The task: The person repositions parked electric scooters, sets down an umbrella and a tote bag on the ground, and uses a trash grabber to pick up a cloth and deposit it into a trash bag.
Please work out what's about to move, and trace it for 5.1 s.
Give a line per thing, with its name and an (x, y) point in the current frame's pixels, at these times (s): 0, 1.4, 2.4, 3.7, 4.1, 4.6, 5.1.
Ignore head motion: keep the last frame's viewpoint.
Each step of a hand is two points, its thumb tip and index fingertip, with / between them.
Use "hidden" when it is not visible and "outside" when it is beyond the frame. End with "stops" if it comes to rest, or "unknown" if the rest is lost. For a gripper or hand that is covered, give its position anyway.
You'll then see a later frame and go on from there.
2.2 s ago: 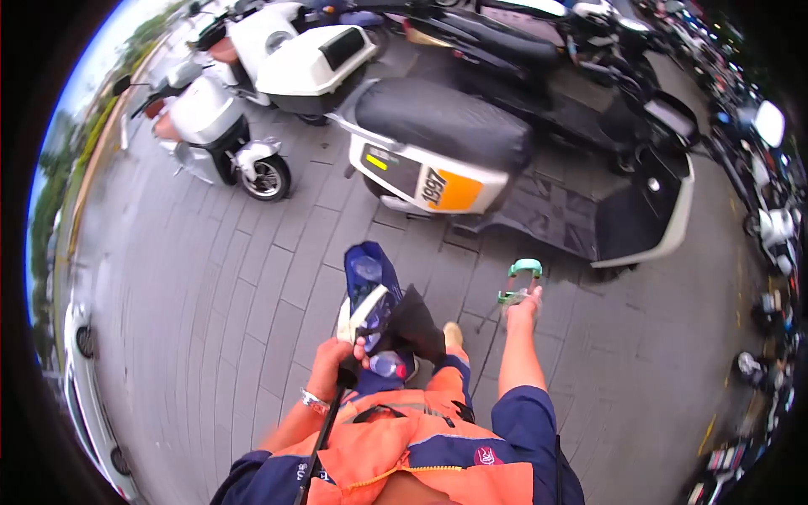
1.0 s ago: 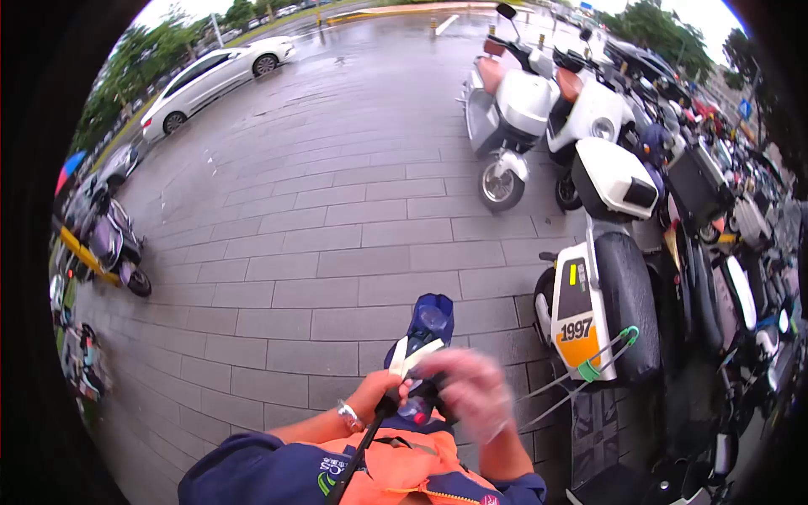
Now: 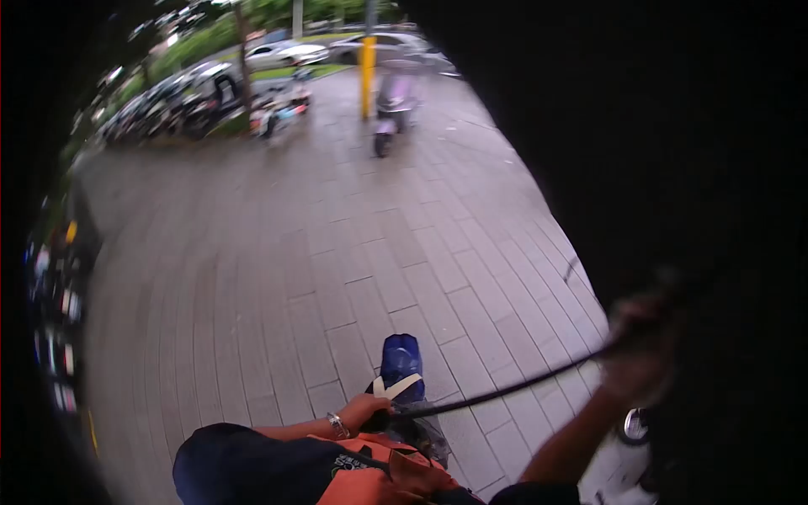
black umbrella: (656, 189) (619, 266) (515, 395) (427, 384) (407, 379) (441, 388) (480, 407)
blue tote bag: (400, 372) (310, 418) (379, 403) (333, 409) (338, 399) (356, 406) (356, 406)
black plastic trash bag: (427, 439) (370, 404) (404, 448) (344, 383) (345, 364) (378, 362) (378, 362)
left hand: (385, 403)/(386, 411) (390, 433)/(385, 444) (374, 428)/(380, 433) (318, 414)/(322, 416) (323, 396)/(325, 398) (303, 420)/(299, 423) (378, 424)/(377, 425)
right hand: (680, 316)/(669, 281) (598, 373)/(588, 371) (536, 421)/(527, 425) (447, 401)/(441, 407) (417, 390)/(418, 393) (396, 399)/(396, 399) outside

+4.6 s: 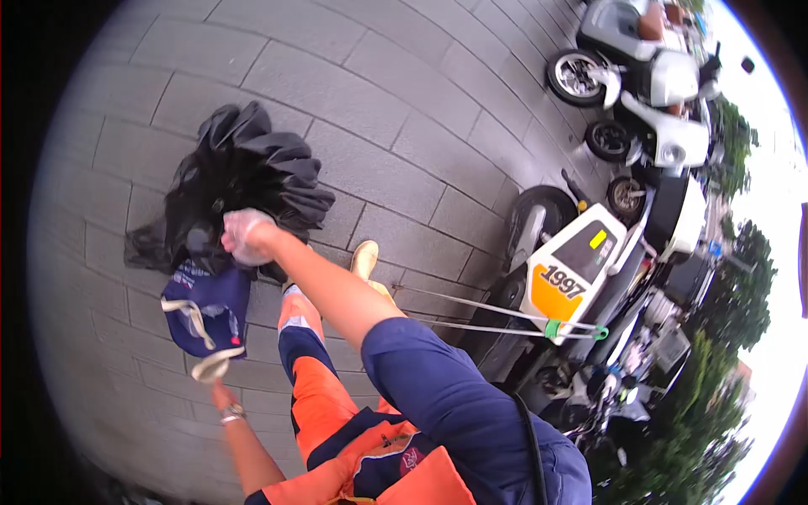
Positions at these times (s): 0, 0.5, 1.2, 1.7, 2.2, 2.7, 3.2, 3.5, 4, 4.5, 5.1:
metal trash grabber with green handle: (505, 321) (556, 297) (505, 350) (636, 226) (673, 150) (626, 135) (665, 105) (664, 107) (654, 105) (650, 104) (637, 85)
black umbrella: (246, 183) (246, 162) stops
silver electric scooter: (667, 73) (667, 73) (667, 73) (667, 73) (667, 73) (667, 73) (699, 70) (684, 65) (669, 46) (652, 24) (629, 11)
left hand: (215, 376)/(219, 382) (249, 325)/(250, 318) (414, 219)/(411, 220) (439, 46)/(432, 55) outside/(565, 0) unknown
right hand: (225, 242)/(224, 242) (509, 275)/(507, 276) (476, 359)/(471, 356) (576, 260)/(563, 257) (612, 191)/(606, 178) (585, 149)/(580, 151) (638, 105)/(632, 117) (640, 100)/(634, 108) (626, 97)/(628, 103) (626, 100)/(624, 102) (613, 81)/(610, 85)

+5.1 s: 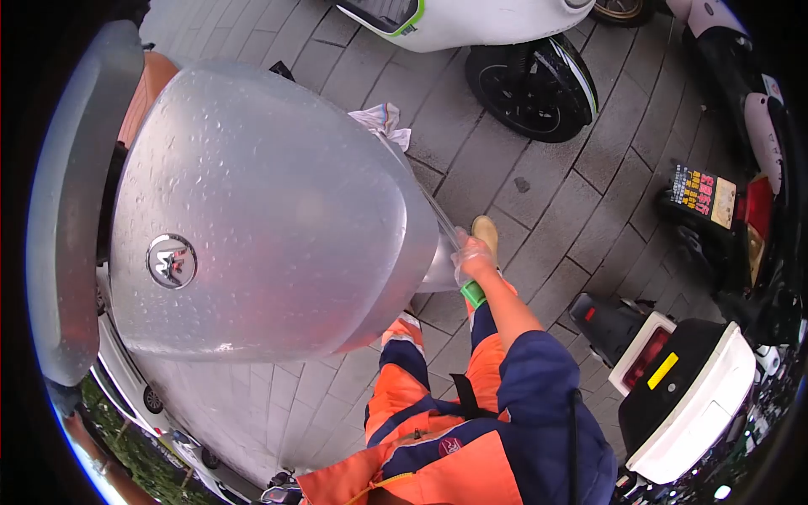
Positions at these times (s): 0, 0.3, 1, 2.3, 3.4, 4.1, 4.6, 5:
metal trash grabber with green handle: (448, 230) (428, 216) (443, 213) (524, 289) (533, 292) (507, 333) (519, 386) (556, 407)
pale pink cloth: (383, 126) (362, 127) (363, 119) (415, 155) (518, 186) (596, 236) (588, 343) (616, 383)
silver electric scooter: (259, 221) (258, 244) (245, 289) (274, 244) (264, 129) (515, 73) stops
left hand: (104, 432)/(96, 428) (98, 426)/(89, 421) (89, 410)/(79, 403) (112, 421)/(102, 418) unknown
right hand: (456, 257)/(460, 232) (443, 248)/(446, 226) (443, 245)/(450, 225) (521, 343)/(538, 317) (529, 292)/(544, 277) (474, 360)/(484, 353) (477, 403)/(480, 398) (521, 420)/(519, 418)

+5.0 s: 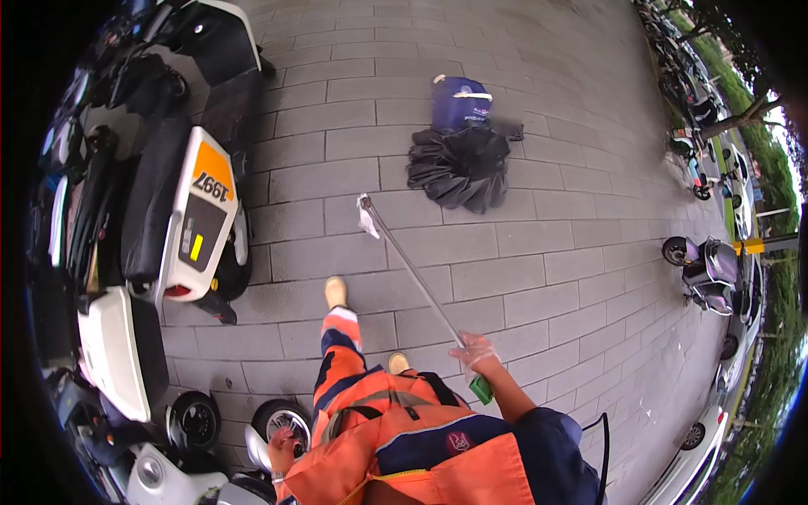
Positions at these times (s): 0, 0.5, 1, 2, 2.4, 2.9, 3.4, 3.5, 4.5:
metal trash grabber with green handle: (427, 298) (473, 300) (551, 320) (597, 238) (592, 250) (593, 273) (590, 273) (588, 273) (586, 248)
black umbrella: (458, 167) (458, 167) (458, 167) (458, 167) (458, 167) (472, 165) (536, 115) stops
black plastic trash bag: (505, 130) (505, 130) (505, 130) (505, 130) (505, 130) (505, 130) (505, 130) (505, 130) (528, 124)
pale pink cloth: (367, 216) (418, 180) (549, 232) (565, 183) (555, 196) (550, 214) (550, 215) (549, 215) (553, 176)
left hand: (288, 440)/(288, 430) (252, 230)/(254, 228) (699, 101)/(729, 149) (531, 187)/(532, 185) (506, 219)/(504, 221) (476, 174)/(475, 169) (523, 139)/(527, 137) (534, 111)/(535, 103) (534, 95)/(539, 96)
right hand: (451, 354)/(463, 333) (475, 377)/(492, 363) (537, 362)/(550, 362) (599, 252)/(609, 256) (601, 267)/(611, 265) (611, 294)/(613, 290) (601, 288)/(607, 291) (599, 288)/(603, 290) (613, 282)/(614, 279)

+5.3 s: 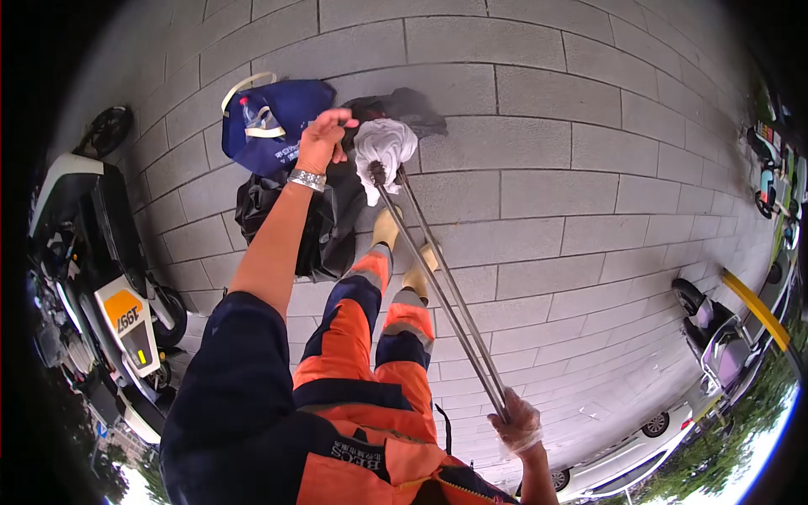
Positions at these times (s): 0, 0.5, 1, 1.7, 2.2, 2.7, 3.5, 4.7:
metal trash grabber with green handle: (454, 316) (447, 278) (512, 286) (512, 312) (550, 297) (456, 206) (503, 226) (376, 249)
black plastic trash bag: (401, 114) (362, 125) (385, 152) (391, 165) (397, 181) (389, 245) (412, 245) (397, 303)
pale pink cloth: (384, 151) (348, 151) (432, 156) (401, 164) hidden hidden hidden hidden
left hand: (341, 132)/(348, 115) (356, 186)/(378, 132) (301, 155)/(295, 126) (340, 163)/(346, 149) (370, 234)/(380, 217) (314, 337)/(361, 281) (395, 292)/(404, 286) (389, 342)/(381, 334)
right hand: (492, 417)/(507, 394) (465, 326)/(464, 300) (528, 366)/(550, 334) (527, 350)/(547, 313) (534, 361)/(560, 337) (455, 253)/(480, 245) (433, 304)/(433, 308) (432, 348)/(436, 342)

